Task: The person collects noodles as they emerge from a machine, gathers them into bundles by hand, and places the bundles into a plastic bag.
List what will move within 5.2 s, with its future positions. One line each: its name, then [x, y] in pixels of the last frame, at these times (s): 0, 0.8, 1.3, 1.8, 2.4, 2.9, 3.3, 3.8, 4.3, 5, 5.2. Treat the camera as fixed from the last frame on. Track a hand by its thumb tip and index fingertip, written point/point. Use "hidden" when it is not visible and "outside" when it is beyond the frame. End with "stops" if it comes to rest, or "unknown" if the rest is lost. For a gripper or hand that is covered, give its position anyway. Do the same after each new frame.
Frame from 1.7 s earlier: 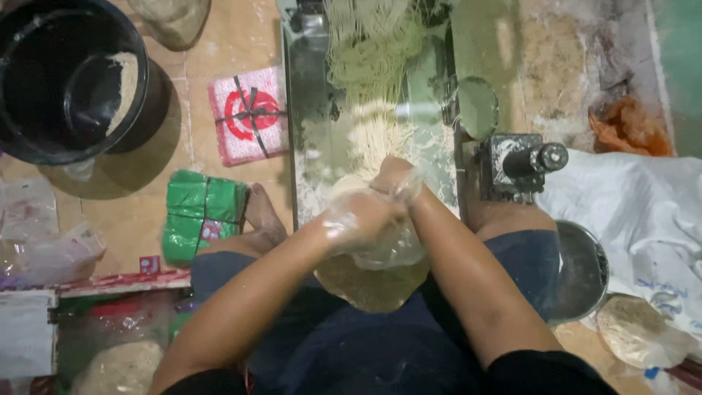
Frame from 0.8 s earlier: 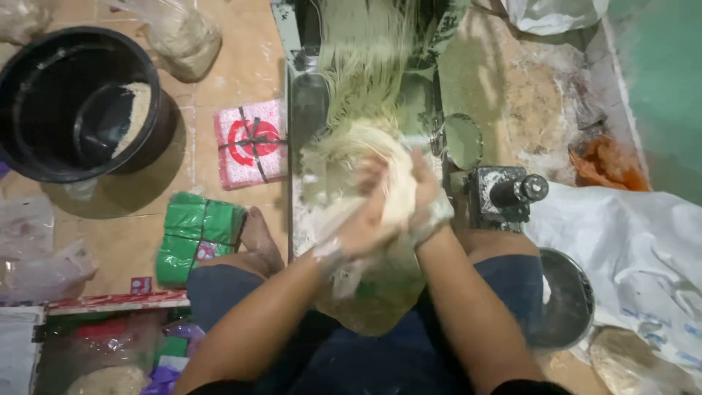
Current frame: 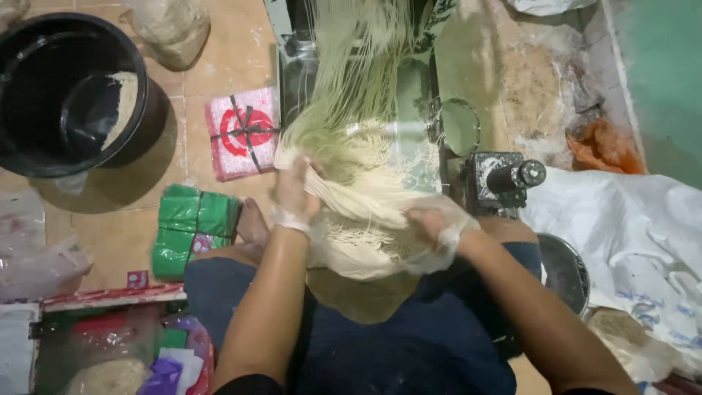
clear plastic bag: [371, 241] [371, 261] [362, 236] [382, 222] [369, 233] [370, 213] [383, 218] [364, 242] [361, 245] [365, 258] [368, 265]
bundle of pale noodles: [351, 197] [364, 179] [350, 194] [345, 182] [345, 157] [352, 177] [355, 178] [356, 208] [355, 210] [354, 166] [395, 171]
left hand: [305, 156]/[303, 156] [346, 147]/[394, 154] [355, 171]/[344, 185] [349, 175]/[345, 164] [351, 148]/[356, 143] [327, 129]/[331, 136] [354, 174]/[334, 201] [338, 200]/[334, 189] [353, 202]/[345, 193] [371, 151]/[365, 166] [412, 222]/[403, 236]
right hand: [413, 227]/[406, 214] [343, 209]/[351, 212] [414, 242]/[420, 231] [507, 258]/[438, 173] [346, 205]/[357, 153] [412, 210]/[406, 177] [561, 239]/[468, 124] [359, 222]/[357, 191] [359, 230]/[364, 196] [409, 197]/[379, 150] [448, 135]/[354, 145]

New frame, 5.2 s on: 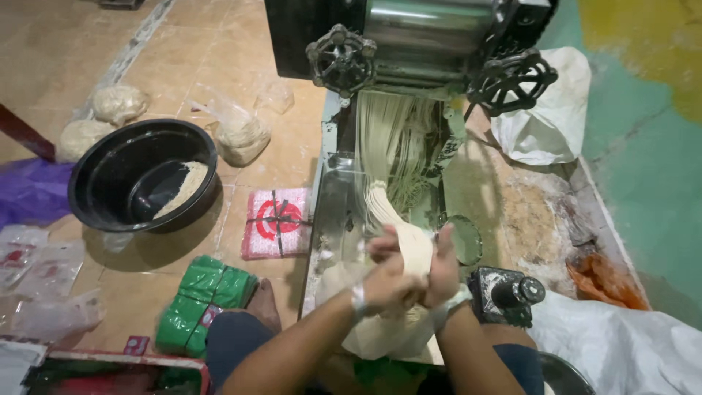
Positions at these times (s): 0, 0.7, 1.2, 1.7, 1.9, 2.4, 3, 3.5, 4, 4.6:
clear plastic bag: [382, 320] [387, 310] [373, 304] [390, 298] [381, 300] [370, 306] [370, 311] [375, 313] [382, 312] [371, 308]
bundle of pale noodles: [411, 247] [389, 233] [370, 270] [369, 260] [367, 273] [362, 279] [362, 282] [366, 286] [379, 270] [394, 267]
left hand: [421, 288]/[414, 298] [375, 193]/[407, 206] [371, 256]/[366, 251] [367, 263]/[357, 249] [355, 275]/[355, 256] [353, 273]/[350, 255] [353, 280]/[348, 270] [355, 277]/[350, 272] [378, 256]/[372, 260] [337, 301]/[341, 284]
right hand: [451, 226]/[382, 225] [380, 267]/[386, 270] [415, 303]/[417, 294] [439, 318]/[416, 274] [425, 310]/[408, 268] [361, 302]/[366, 272] [365, 319]/[372, 274] [369, 316]/[374, 278] [413, 307]/[373, 270] [444, 225]/[438, 221]

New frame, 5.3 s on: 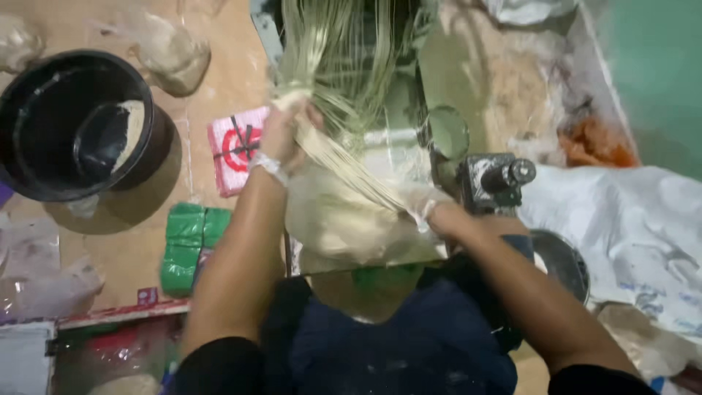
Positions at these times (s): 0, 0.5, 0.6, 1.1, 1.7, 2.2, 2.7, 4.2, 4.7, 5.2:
clear plastic bag: [351, 222] [361, 228] [359, 227] [352, 238] [353, 239] [351, 239] [353, 244] [347, 230] [364, 217] [350, 239]
bundle of pale noodles: [335, 162] [349, 190] [350, 190] [340, 201] [345, 211] [345, 215] [344, 209] [342, 197] [344, 188] [330, 168]
left hand: [305, 107]/[308, 108] [340, 196]/[331, 187] [343, 197]/[334, 185] [335, 198]/[332, 198] [337, 204]/[325, 198] [332, 205]/[323, 200] [345, 184]/[334, 183] [327, 195]/[330, 180] [330, 183]/[323, 160] [347, 172]/[348, 167]
right hand: [412, 218]/[407, 200] [388, 202]/[353, 170] [394, 198]/[362, 167] [357, 211]/[349, 194] [335, 228]/[353, 204] [353, 232]/[359, 207] [370, 209]/[354, 196] [397, 224]/[396, 206] [469, 216]/[409, 149] [349, 215]/[352, 161]

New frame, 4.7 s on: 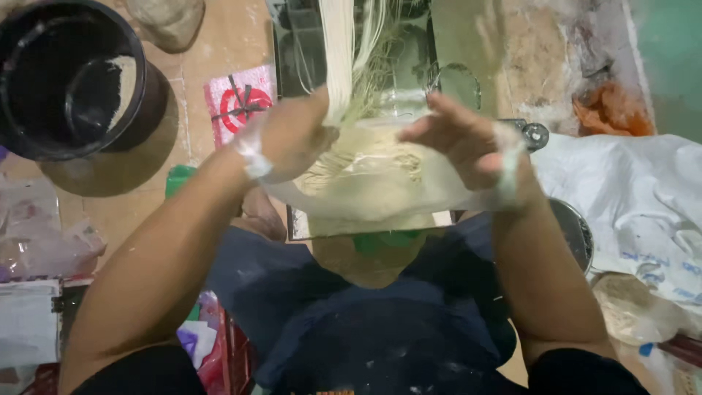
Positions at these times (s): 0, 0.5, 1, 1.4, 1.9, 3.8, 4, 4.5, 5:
clear plastic bag: [371, 178] [355, 203] [353, 196] [354, 196] [369, 182] [368, 209] [368, 210] [370, 211] [374, 204]
bundle of pale noodles: [349, 148] [335, 126] [333, 109] [344, 161] [350, 154] [353, 190] stops
left hand: [334, 142]/[326, 117] [352, 131]/[354, 125] [322, 53]/[313, 44] [353, 161]/[358, 147] [332, 160]/[329, 137] [335, 173]/[330, 163] [335, 173]/[328, 162] [335, 172]/[327, 162] [343, 173]/[333, 161]
right hand: [488, 174]/[424, 100] [354, 178]/[358, 120] [361, 178]/[372, 134] [386, 190]/[373, 137] [481, 179]/[423, 97] [380, 188]/[375, 163] [395, 178]/[380, 161] [399, 173]/[381, 161] [365, 203]/[356, 181]

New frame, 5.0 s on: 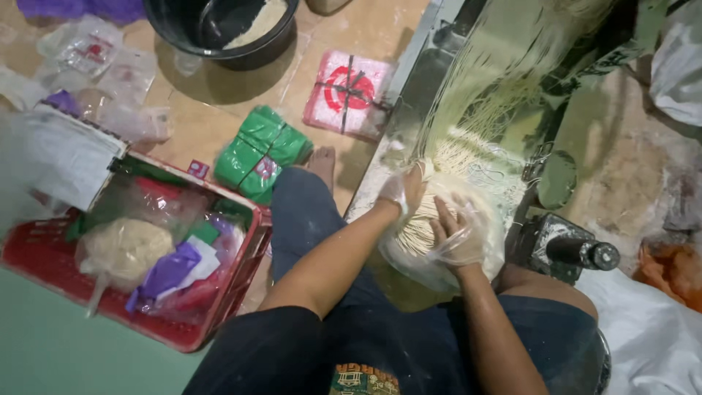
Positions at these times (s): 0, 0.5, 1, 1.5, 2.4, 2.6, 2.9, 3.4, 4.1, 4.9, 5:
clear plastic bag: [437, 230] [431, 231] [432, 229] [432, 229] [458, 240] [438, 213] [475, 240] [471, 232] [467, 230] [471, 232] [493, 227]
bundle of pale noodles: [428, 208] [426, 206] [427, 206] [428, 206] [509, 203] [474, 176] [491, 144] [498, 167] [494, 154] [470, 185] [486, 183]
left hand: [425, 188]/[422, 173] [421, 185]/[415, 173] [422, 187]/[417, 175] [422, 185]/[417, 176] [451, 221]/[455, 206] [415, 180]/[422, 162] [467, 88]/[515, 118] [513, 208]/[506, 216] [477, 99]/[514, 126] [445, 198]/[444, 179] [463, 190]/[461, 172]
right hand: [429, 225]/[432, 202] [429, 223]/[431, 201] [428, 225]/[429, 201] [427, 225]/[430, 201] [592, 153]/[561, 139] [531, 141]/[530, 155] [474, 186]/[476, 186] [515, 181]/[488, 177] [469, 188]/[471, 203] [502, 216]/[491, 188] [546, 214]/[524, 190]

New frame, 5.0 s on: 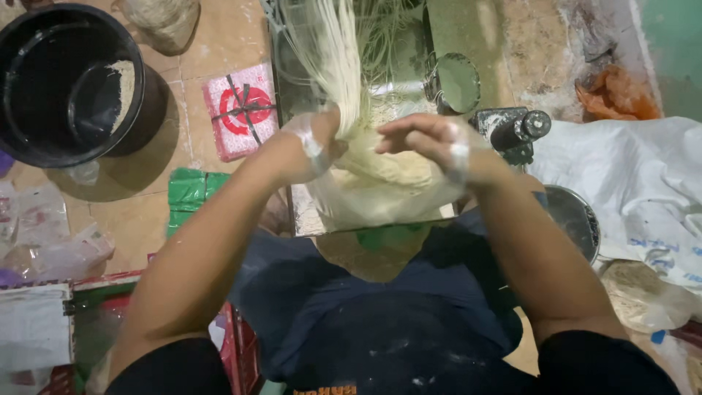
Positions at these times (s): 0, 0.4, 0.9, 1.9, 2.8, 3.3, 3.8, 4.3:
clear plastic bag: [382, 181] [377, 178] [370, 180] [369, 183] stops
bundle of pale noodles: [360, 143] [355, 150] [351, 162] stops
left hand: [341, 162]/[334, 145] [331, 150]/[322, 134] [324, 148]/[316, 148] [328, 151]/[324, 145] [329, 151]/[324, 147] stops
right hand: [407, 148]/[383, 135] [408, 135]/[392, 132] [370, 188]/[369, 147] [374, 186]/[372, 153] stops

